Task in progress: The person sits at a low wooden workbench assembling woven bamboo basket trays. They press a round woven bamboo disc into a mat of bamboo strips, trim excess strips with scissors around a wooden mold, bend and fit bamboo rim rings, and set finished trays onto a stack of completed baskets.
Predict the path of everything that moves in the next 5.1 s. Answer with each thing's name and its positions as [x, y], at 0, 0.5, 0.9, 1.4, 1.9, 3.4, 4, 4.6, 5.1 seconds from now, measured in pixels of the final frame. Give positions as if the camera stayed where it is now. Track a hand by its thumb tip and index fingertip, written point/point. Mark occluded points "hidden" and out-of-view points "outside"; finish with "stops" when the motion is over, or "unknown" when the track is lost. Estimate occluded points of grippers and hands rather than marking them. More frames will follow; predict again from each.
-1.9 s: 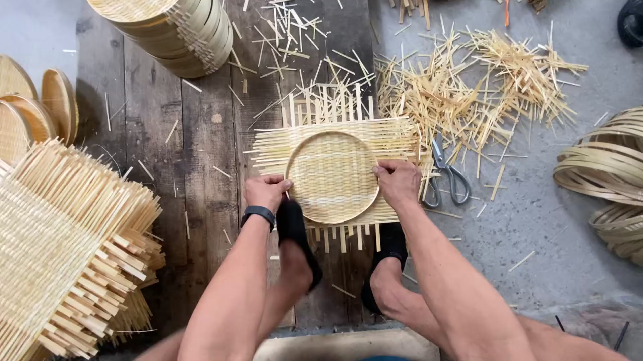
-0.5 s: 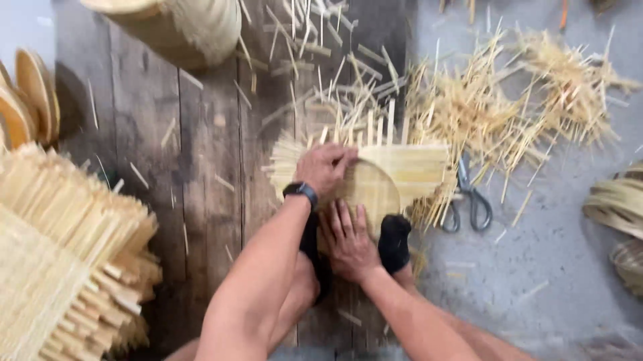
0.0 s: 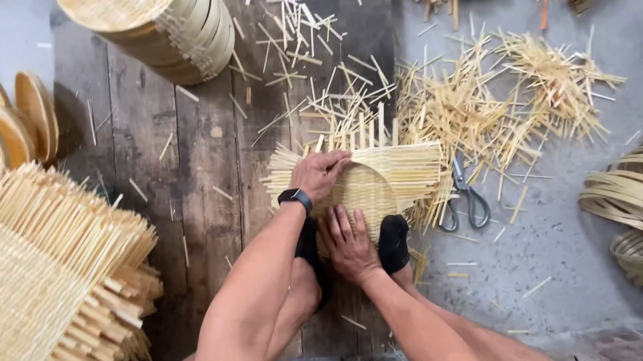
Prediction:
woven bamboo mat shaped into a round tray: [357, 196] [344, 213] [346, 217] [371, 202] [345, 224] [361, 221] [364, 224] [358, 217] [361, 214]
bamboo rim ring: [355, 206] [344, 213] [346, 218] hidden hidden hidden hidden hidden hidden
round dark wooden mold: hidden hidden hidden [369, 198] [347, 217] [362, 211] [369, 218] stops
metal scissors: [462, 194] [462, 194] [462, 194] [462, 194] [469, 218] [416, 201] [421, 201] [417, 194] [423, 197]
left hand: [346, 161]/[349, 154] [340, 159]/[338, 167] [341, 162]/[338, 168] [354, 240]/[369, 234] [373, 233]/[332, 190] [376, 234]/[359, 186] [361, 248]/[383, 199] [379, 236]/[366, 188] [386, 237]/[361, 186]
right hand: [329, 242]/[321, 215] [353, 160]/[350, 155] [376, 155]/[367, 155] [486, 234]/[484, 230] [461, 245]/[456, 241] [431, 211]/[436, 203] [424, 211]/[435, 199] [419, 210]/[429, 196] [423, 207]/[429, 192]

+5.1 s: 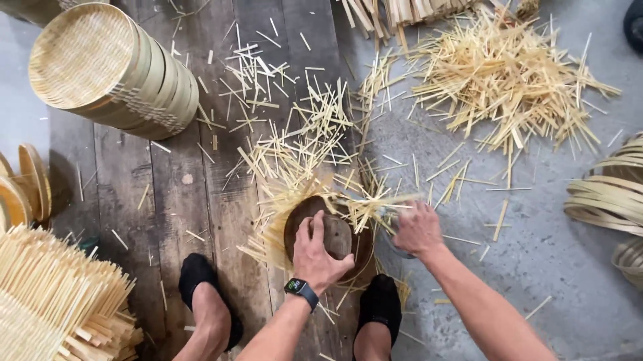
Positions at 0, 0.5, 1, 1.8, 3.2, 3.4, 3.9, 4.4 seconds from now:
woven bamboo mat shaped into a round tray: [321, 236] [319, 232] [320, 231] [319, 229] [317, 239] [322, 242] [326, 248] [331, 259]
round dark wooden mold: [329, 237] [323, 236] [323, 236] [319, 235] [317, 239] [323, 242] [326, 247] [330, 259]
metal scissors: [396, 213] [394, 218] [390, 218] [395, 221] [386, 221] [381, 217] [436, 209] [439, 211]
left hand: [350, 256]/[319, 209] [344, 250]/[307, 207] [344, 257]/[326, 211] [345, 255]/[322, 209] [339, 260]/[330, 215] [338, 267]/[342, 232] [342, 241]/[304, 220] [344, 212]/[338, 211]
right hand: [401, 223]/[405, 207] [399, 234]/[414, 214] [393, 227]/[403, 209] [405, 228]/[407, 216] [396, 231]/[401, 215] [384, 231]/[399, 212] [425, 219]/[452, 212] [366, 246]/[369, 246]

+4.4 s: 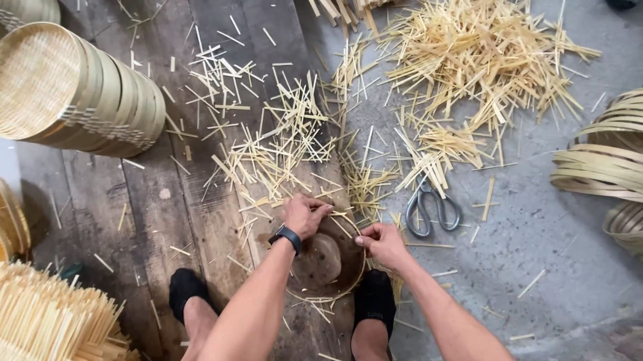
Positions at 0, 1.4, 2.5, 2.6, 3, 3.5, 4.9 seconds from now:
woven bamboo mat shaped into a round tray: [323, 257] [312, 242] [300, 231] [288, 233] [284, 233] [159, 106] [4, 71]
bamboo rim ring: [323, 257] [312, 242] [299, 231] [288, 233] [283, 233] [153, 107] outside
round dark wooden mold: [323, 257] [313, 241] [348, 242] [368, 236] [416, 228] [417, 231] [363, 223]
left hand: [331, 209]/[325, 207] [287, 267]/[296, 266] [258, 228]/[275, 230] [239, 223]/[253, 234] [327, 241]/[302, 212] [175, 177]/[185, 160] [283, 210]/[286, 205]
right hand: [357, 239]/[361, 239] [349, 257]/[347, 260] [358, 235]/[354, 213] [389, 230]/[377, 211] [401, 233]/[423, 210] [404, 236]/[428, 212] [392, 220]/[389, 194]

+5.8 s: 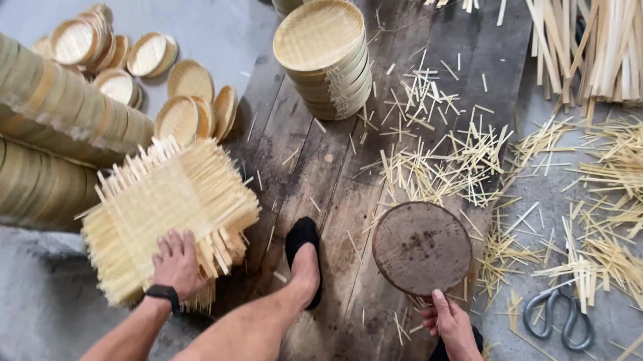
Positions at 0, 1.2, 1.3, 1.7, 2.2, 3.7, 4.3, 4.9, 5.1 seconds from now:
square woven bamboo mat: [169, 216] [180, 179] [173, 170] [196, 194] [213, 191] [428, 250] [417, 244] [425, 240] [423, 245]
left hand: [215, 275]/[184, 226] [179, 197]/[190, 186] [172, 182]/[177, 176] [241, 239]/[253, 225] [218, 192]/[219, 191] [401, 303]/[436, 268] [390, 304]/[419, 267] [396, 296]/[433, 262] [396, 300]/[435, 265]
right hand: [439, 292]/[428, 303] [444, 304]/[435, 305] [443, 304]/[435, 305] [441, 306]/[434, 310] [445, 307]/[435, 307] outside outside outside outside

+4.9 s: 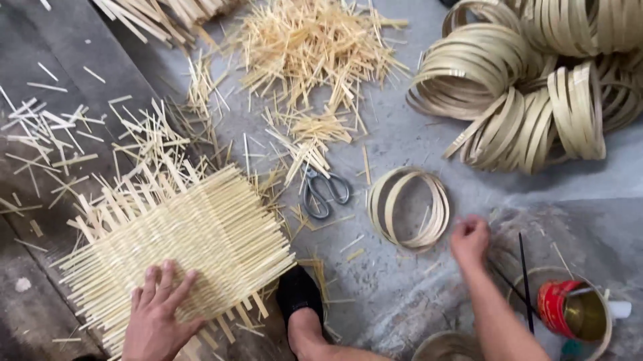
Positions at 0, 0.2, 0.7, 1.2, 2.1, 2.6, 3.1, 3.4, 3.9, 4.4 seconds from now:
square woven bamboo mat: [179, 256] [182, 261] [194, 268] [186, 288] [174, 290] stops
bamboo rim ring: hidden hidden [432, 208] [450, 208] [458, 166] [344, 329] [265, 360] [138, 278] [168, 298] [189, 287]
thin bamboo rim ring: hidden hidden hidden hidden [388, 224] [356, 258] stops
left hand: [205, 320]/[195, 267] [208, 323]/[198, 267] [209, 326]/[199, 273] [278, 329]/[266, 299] [342, 243]/[352, 242] [242, 239]/[243, 218] [87, 282]/[162, 330] [22, 340]/[62, 331] [83, 314]/[94, 333] [135, 321]/[126, 314]
right hand: [458, 221]/[465, 217] [445, 224]/[443, 226] [458, 217]/[460, 215] [475, 201]/[480, 208] [434, 218]/[444, 217] [354, 264]/[334, 248] [170, 319]/[171, 322] [212, 199]/[200, 223] [223, 227]/[213, 245] [230, 252]/[232, 241]

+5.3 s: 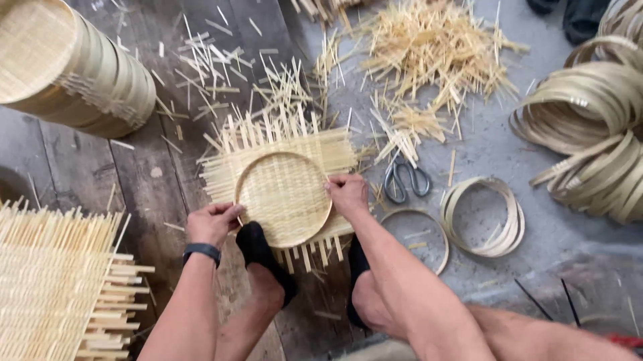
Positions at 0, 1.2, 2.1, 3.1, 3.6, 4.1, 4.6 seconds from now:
round dark wooden mold: hidden hidden hidden hidden [306, 183] [288, 188] [302, 200]
square woven bamboo mat: [282, 191] [295, 176] [286, 197] [282, 216] [309, 187] [292, 189] [307, 203]
bamboo rim ring: [283, 200] [294, 193] [286, 205] [283, 218] hidden hidden hidden
left hand: [239, 208]/[235, 209] [280, 147]/[280, 143] [271, 153]/[266, 164] [258, 178]/[254, 177] [306, 235]/[312, 218] [317, 191]/[263, 170] [313, 221]/[307, 176]
right hand: [327, 185]/[332, 179] [272, 235]/[264, 207] [295, 157]/[295, 162] [325, 167]/[321, 167] [412, 208]/[415, 206] [390, 196]/[384, 195] [382, 211]/[385, 214]

